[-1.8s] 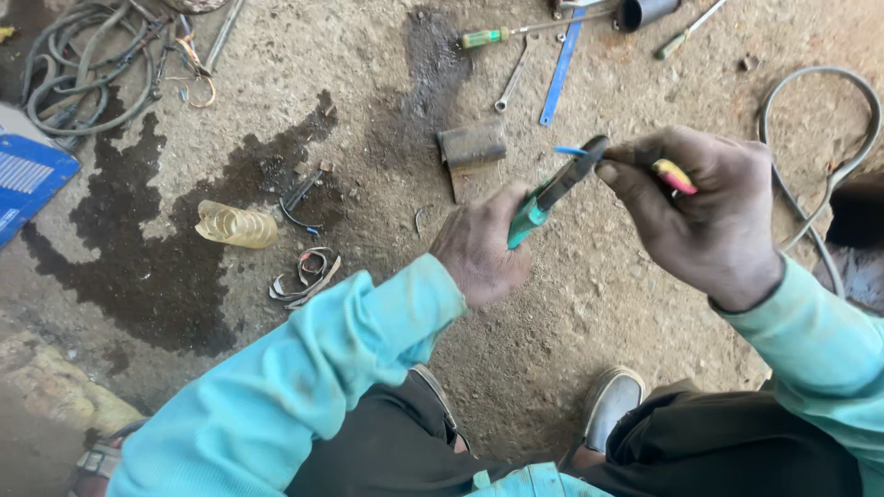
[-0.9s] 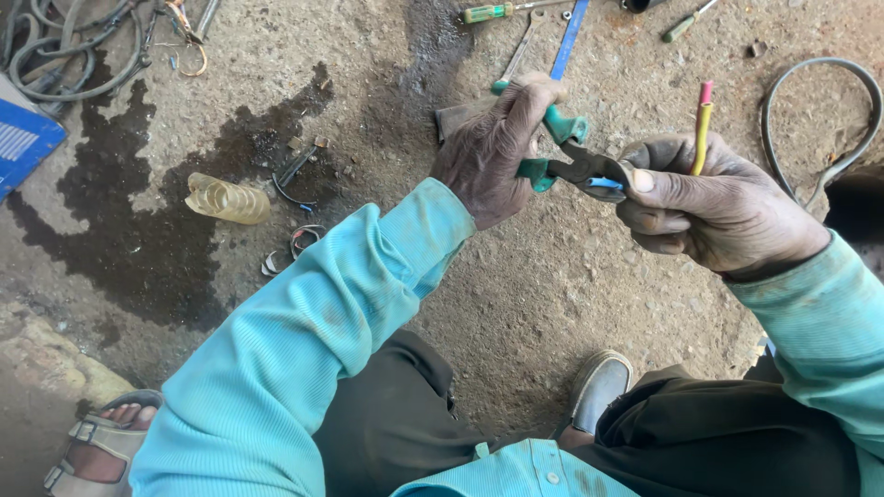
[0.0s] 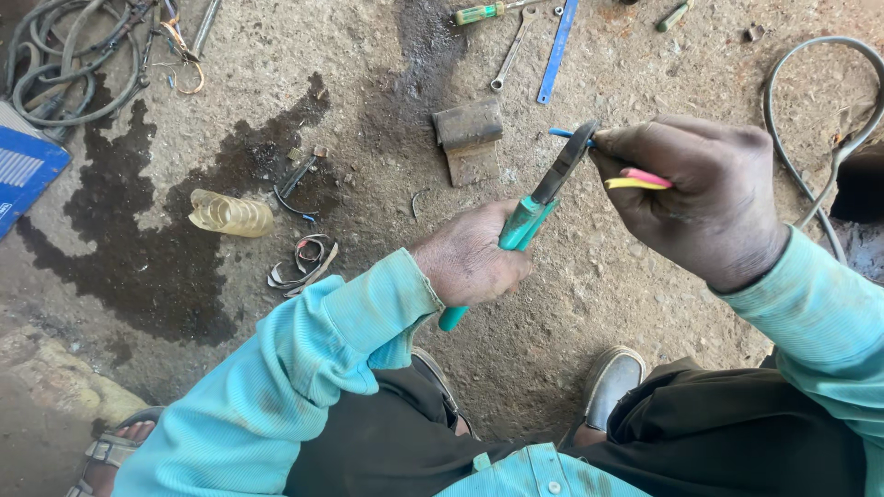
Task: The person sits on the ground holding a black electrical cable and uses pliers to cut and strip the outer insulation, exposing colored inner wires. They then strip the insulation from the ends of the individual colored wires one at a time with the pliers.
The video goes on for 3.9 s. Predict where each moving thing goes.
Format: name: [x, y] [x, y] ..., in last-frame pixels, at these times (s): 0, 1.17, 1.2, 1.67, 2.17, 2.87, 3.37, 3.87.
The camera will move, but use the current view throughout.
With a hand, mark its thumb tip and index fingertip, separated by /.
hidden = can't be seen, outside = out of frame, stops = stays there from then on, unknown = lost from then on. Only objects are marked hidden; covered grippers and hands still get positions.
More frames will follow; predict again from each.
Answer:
green-handled pliers: [539, 202] [555, 109] [551, 106] [538, 29] [541, 43] [441, 109] [486, 92] [538, 72]
electrical cable with red, yellow and blue wires: [642, 179] [681, 71] [677, 70] [635, 4] [610, 21] [597, 50] [656, 103] [726, 165]
left hand: [531, 263]/[535, 243] [574, 123]/[545, 96] [581, 118]/[545, 91] [564, 40]/[514, 42] [542, 57]/[519, 54] [541, 61]/[521, 59] unknown
right hand: [603, 164]/[606, 146] [629, 74]/[617, 94] [628, 70]/[615, 89] [566, 43]/[594, 25] [547, 63]/[595, 36] [529, 64]/[574, 47] unknown

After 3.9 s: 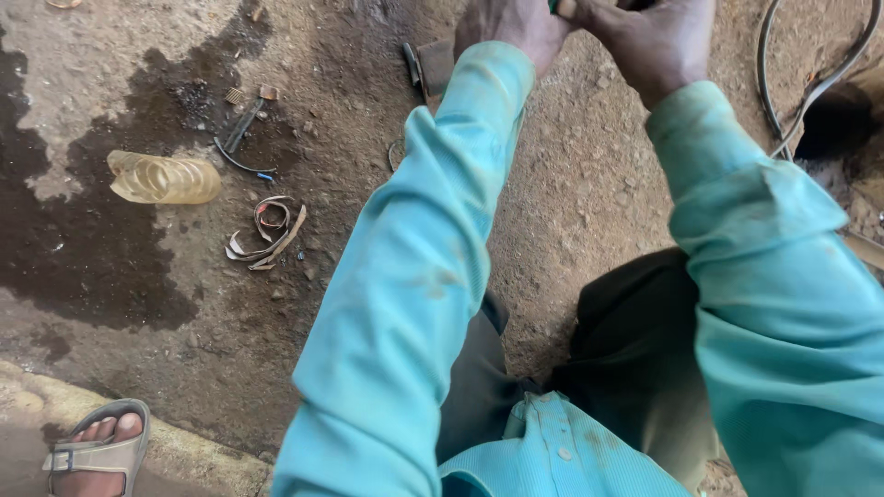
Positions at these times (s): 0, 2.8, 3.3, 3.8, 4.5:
green-handled pliers: [555, 6] hidden hidden [547, 13] [573, 5]
electrical cable with red, yellow and blue wires: [778, 135] hidden hidden [817, 163] [728, 9]

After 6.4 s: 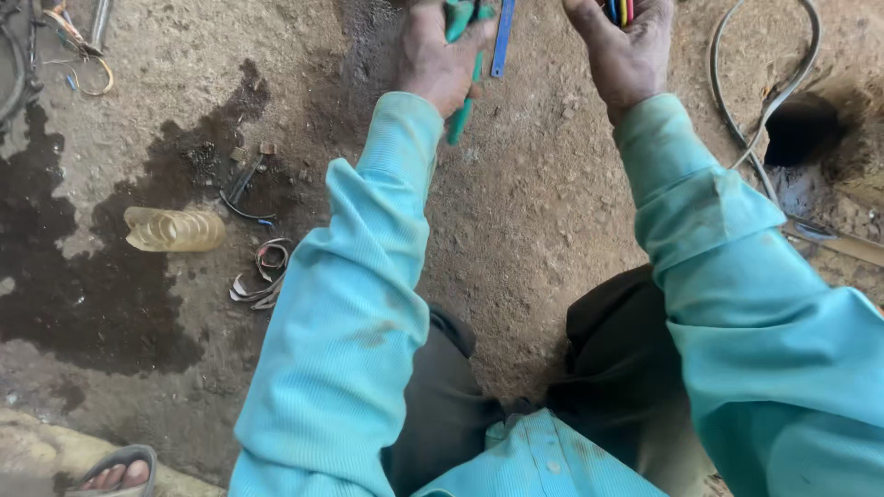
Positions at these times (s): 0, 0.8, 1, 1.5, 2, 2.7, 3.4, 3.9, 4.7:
green-handled pliers: [467, 19] [550, 88] [565, 85] [517, 98] [555, 90] [540, 82] [498, 103] [502, 108] [554, 99]
electrical cable with red, yellow and blue wires: [622, 12] [679, 53] [673, 56] [684, 48] [667, 55] [640, 66] [618, 49] [616, 42] [684, 37]
left hand: [486, 38]/[462, 12] [549, 108]/[552, 76] [572, 106]/[571, 79] [549, 112]/[535, 103] [535, 126]/[531, 99] [522, 114]/[514, 78] [518, 129]/[509, 122] [528, 130]/[518, 128] [568, 130]/[548, 109]
right hand: outside [634, 68]/[604, 14] [628, 85]/[605, 10] [638, 79]/[617, 1] [627, 80]/[612, 3] [618, 62]/[605, 45] [593, 61]/[579, 58] [591, 52]/[584, 44] [631, 44]/[623, 38]

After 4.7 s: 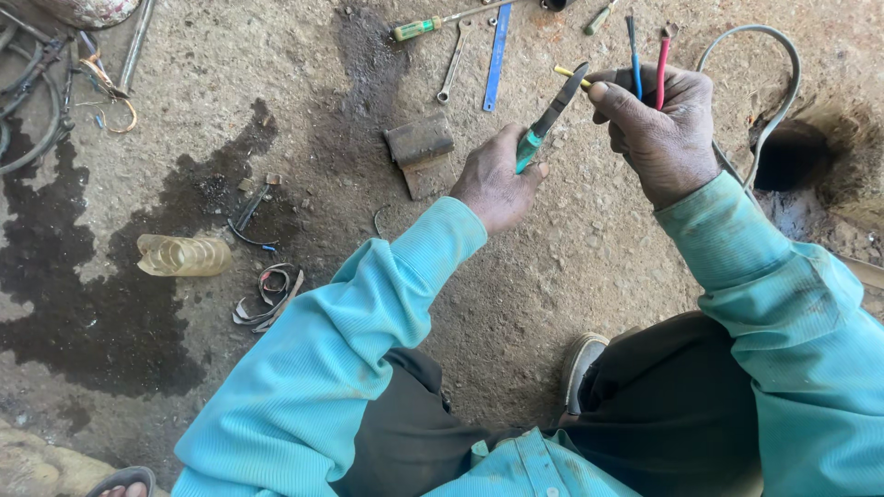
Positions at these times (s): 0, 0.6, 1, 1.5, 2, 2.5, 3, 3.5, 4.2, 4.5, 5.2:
green-handled pliers: [533, 138] [531, 140] [530, 139] [528, 137] [546, 131] [543, 123] [548, 91] [544, 110] [550, 144] [544, 140] [549, 101]
electrical cable with red, yellow and blue wires: [646, 83] [646, 81] [644, 84] [641, 85] [666, 70] [663, 72] [707, 59] [705, 76] [675, 92] [684, 86] [686, 100]
left hand: [547, 167]/[529, 147] [543, 168]/[527, 159] [542, 167]/[525, 155] [534, 158]/[514, 151] [533, 174]/[527, 139] [536, 159]/[523, 161] [519, 108]/[532, 45] [530, 108]/[518, 76] [539, 203]/[529, 187] [530, 168]/[527, 153] [518, 116]/[533, 30]
right hand: [597, 89]/[590, 83] [599, 88]/[592, 80] [595, 87]/[589, 82] [583, 87]/[588, 85] [602, 72]/[606, 67] [615, 64]/[615, 64] [654, 79]/[676, 108] [663, 102]/[687, 133] [620, 75]/[634, 88] [630, 76]/[630, 82] [656, 130]/[645, 137]

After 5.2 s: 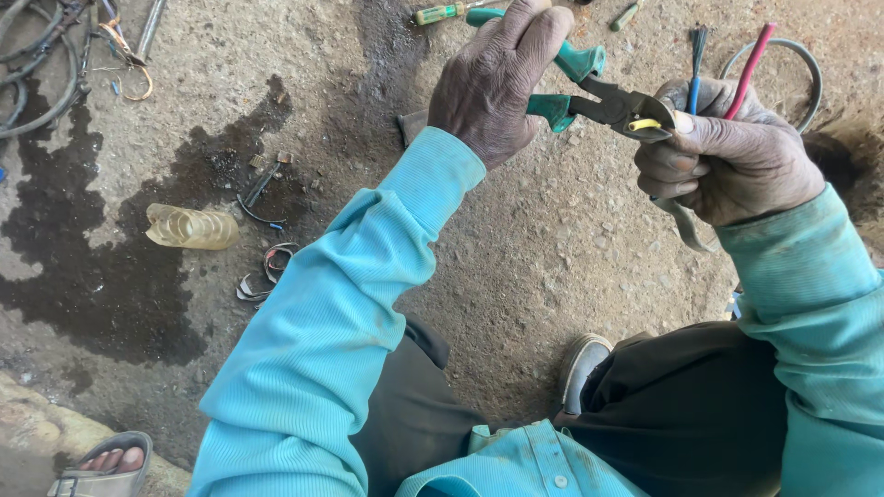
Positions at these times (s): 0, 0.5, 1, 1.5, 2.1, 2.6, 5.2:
green-handled pliers: [573, 90] [558, 106] [553, 156] [551, 155] [558, 103] [533, 90] hidden
electrical cable with red, yellow and blue wires: [714, 94] [697, 96] [679, 92] [658, 111] [685, 92] [630, 73] hidden
left hand: [539, 104]/[564, 15] [528, 108]/[542, 60] [543, 214]/[544, 194] [539, 193]/[540, 178] [552, 106]/[549, 74] [555, 102]/[509, 104] [522, 86]/[500, 101]
right hand: [681, 124]/[668, 130] [662, 120]/[653, 129] [621, 91]/[636, 101] [626, 108]/[627, 98] [649, 107]/[636, 123] [581, 94]/[598, 98] unknown

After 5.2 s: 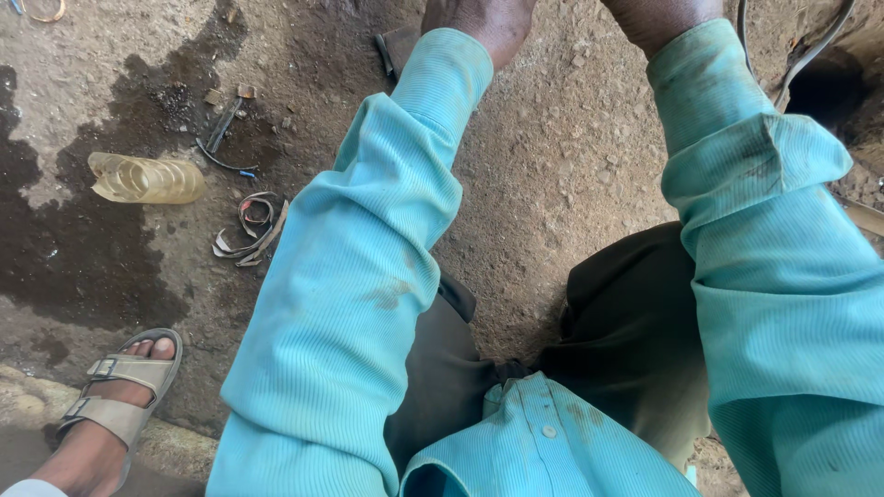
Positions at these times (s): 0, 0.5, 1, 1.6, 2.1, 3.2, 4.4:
green-handled pliers: hidden [553, 36] outside outside outside outside outside
left hand: outside/[504, 6] outside/[559, 9] outside [607, 13]/[598, 16] outside outside [574, 5]/outside

